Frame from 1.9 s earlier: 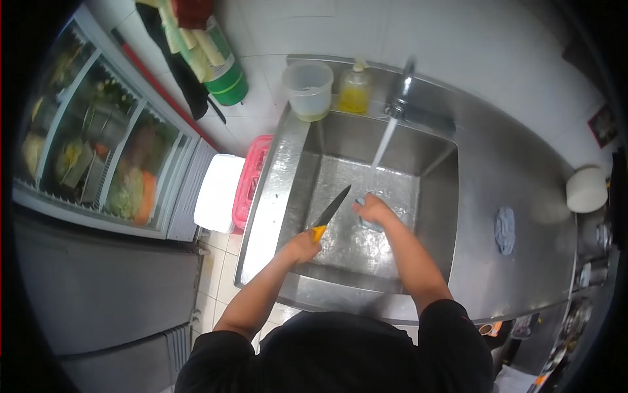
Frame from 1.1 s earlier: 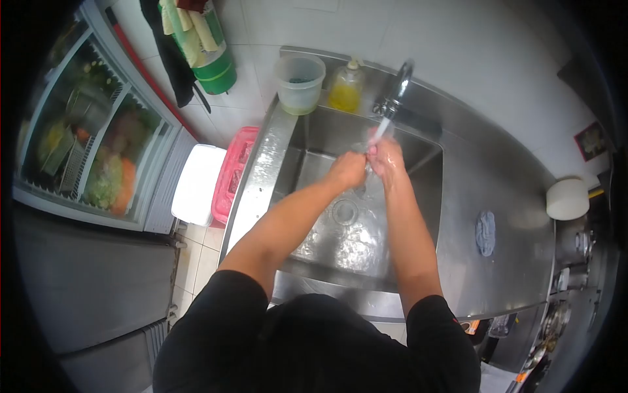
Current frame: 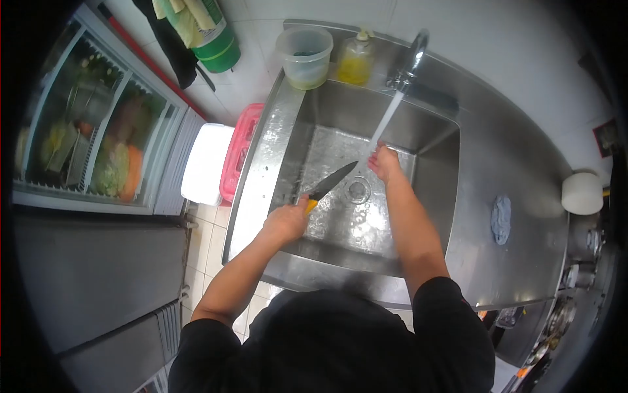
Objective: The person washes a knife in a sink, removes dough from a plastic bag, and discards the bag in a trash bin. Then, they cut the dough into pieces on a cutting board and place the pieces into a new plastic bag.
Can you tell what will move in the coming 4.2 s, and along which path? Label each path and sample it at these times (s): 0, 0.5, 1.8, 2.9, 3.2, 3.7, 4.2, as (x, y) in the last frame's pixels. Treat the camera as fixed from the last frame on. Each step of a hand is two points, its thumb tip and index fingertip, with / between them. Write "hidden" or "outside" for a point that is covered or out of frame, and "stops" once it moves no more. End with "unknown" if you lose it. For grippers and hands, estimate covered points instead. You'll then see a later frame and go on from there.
yellow-handled knife: (327, 185) (331, 203) (383, 368) outside stops
left hand: (302, 218)/(301, 194) (308, 233)/(307, 210) (364, 375)/(383, 372) outside outside outside outside
right hand: (377, 140)/(370, 148) (392, 69)/(381, 68) outside outside outside outside outside

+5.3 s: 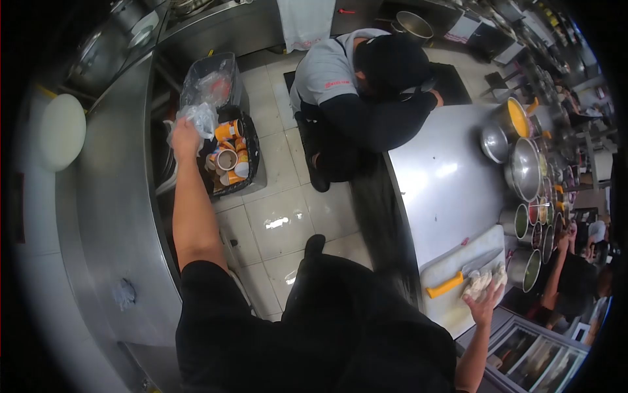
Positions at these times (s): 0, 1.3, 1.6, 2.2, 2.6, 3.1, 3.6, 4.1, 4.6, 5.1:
left hand: (187, 120)/(186, 118) (254, 278)/(261, 269) (256, 295)/(253, 291) (257, 338)/(250, 329) (187, 346)/(179, 335) (178, 332)/(168, 333) (209, 370)/(215, 378) (162, 388)/(159, 392) unknown
right hand: (463, 299)/(495, 278) (471, 248)/(471, 240) (446, 223)/(445, 218) (342, 240)/(340, 233) (219, 256)/(223, 251) unknown

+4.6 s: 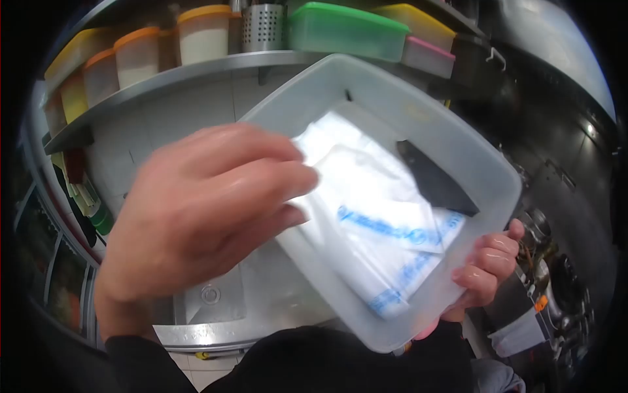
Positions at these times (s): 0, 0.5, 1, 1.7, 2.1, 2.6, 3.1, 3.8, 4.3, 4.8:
translucent plastic tub of bags: (378, 201) (320, 242) (354, 227) (411, 233) (441, 240) (455, 243) (432, 234) (448, 202) (466, 33) outside
plastic bag with blue print: (363, 211) (326, 262) (312, 179) (368, 261) (391, 195) (399, 131) (345, 69) (270, 265) (226, 288) (164, 365)
left hand: (292, 221)/(303, 179) (323, 257)/(322, 248) (296, 54)/(294, 51) (394, 227)/(404, 201) (410, 95)/(413, 88) outside outside (312, 321)/(305, 308) (140, 310)/(132, 293) (123, 383)/(118, 372)
right hand: (438, 309)/(460, 273) (373, 360)/(409, 299) (374, 318)/(417, 261) (399, 320)/(438, 267) (423, 307)/(457, 261) (437, 285)/(468, 247) (437, 275)/(464, 238) (490, 251)/(492, 227) (558, 47)/(551, 49) outside

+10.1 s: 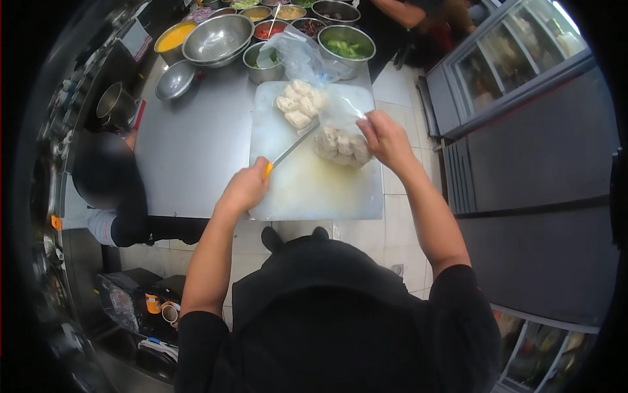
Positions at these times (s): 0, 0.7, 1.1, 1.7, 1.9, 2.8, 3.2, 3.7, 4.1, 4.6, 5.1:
yellow-handled knife: (283, 157) (286, 187) (329, 156) (283, 153) (276, 150) stops
clear plastic dough packet: (342, 140) (345, 139) (342, 146) (360, 143) (339, 153) (335, 142) (337, 132) (332, 130) (307, 93) (182, 156) (124, 326)
cluster of pale dough buns: (341, 146) (344, 145) (340, 157) (358, 158) (349, 167) (353, 154) (355, 149) (356, 156) (350, 155) (324, 162) (306, 169)
left hand: (269, 179)/(262, 170) (270, 228)/(272, 203) (323, 184)/(324, 163) (276, 180)/(271, 157) (349, 171)/(338, 136) (346, 144)/(342, 122) (358, 115)/(353, 109) (340, 106)/(338, 105) (295, 84)/(304, 85) (130, 222)/(141, 197) (122, 354)/(122, 349)
right hand: (361, 124)/(366, 122) (347, 108)/(357, 110) (343, 128)/(353, 129) (386, 133)/(386, 133) (352, 144)/(356, 141) (352, 148)/(351, 139) (342, 170)/(381, 132) (334, 169)/(374, 123) (333, 179)/(357, 127) (333, 179)/(346, 143) (328, 178)/(363, 156)

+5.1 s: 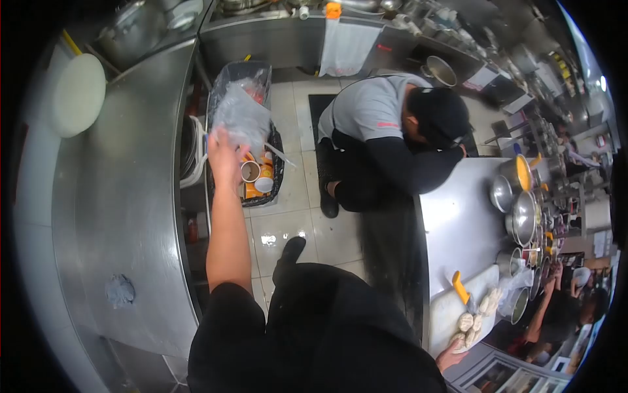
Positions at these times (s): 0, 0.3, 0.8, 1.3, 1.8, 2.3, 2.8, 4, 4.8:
clear plastic dough packet: (242, 118) (218, 74) (239, 86) (239, 86) (238, 86) hidden hidden hidden hidden
left hand: (224, 128)/(227, 125) (206, 74)/(206, 72) (207, 89)/(194, 80) (196, 92)/(180, 82) (189, 83)/(181, 72) (191, 75)/(182, 67) (154, 100)/(144, 99) (184, 84)/(182, 66) (314, 230)/(317, 214)
right hand: (458, 339)/(469, 351) (437, 331)/(444, 348) (357, 258)/(370, 253) (276, 159)/(281, 146) (241, 107)/(236, 90) (238, 115)/(238, 111) (276, 141)/(279, 142) (229, 95)/(228, 86) (444, 323)/(464, 339)

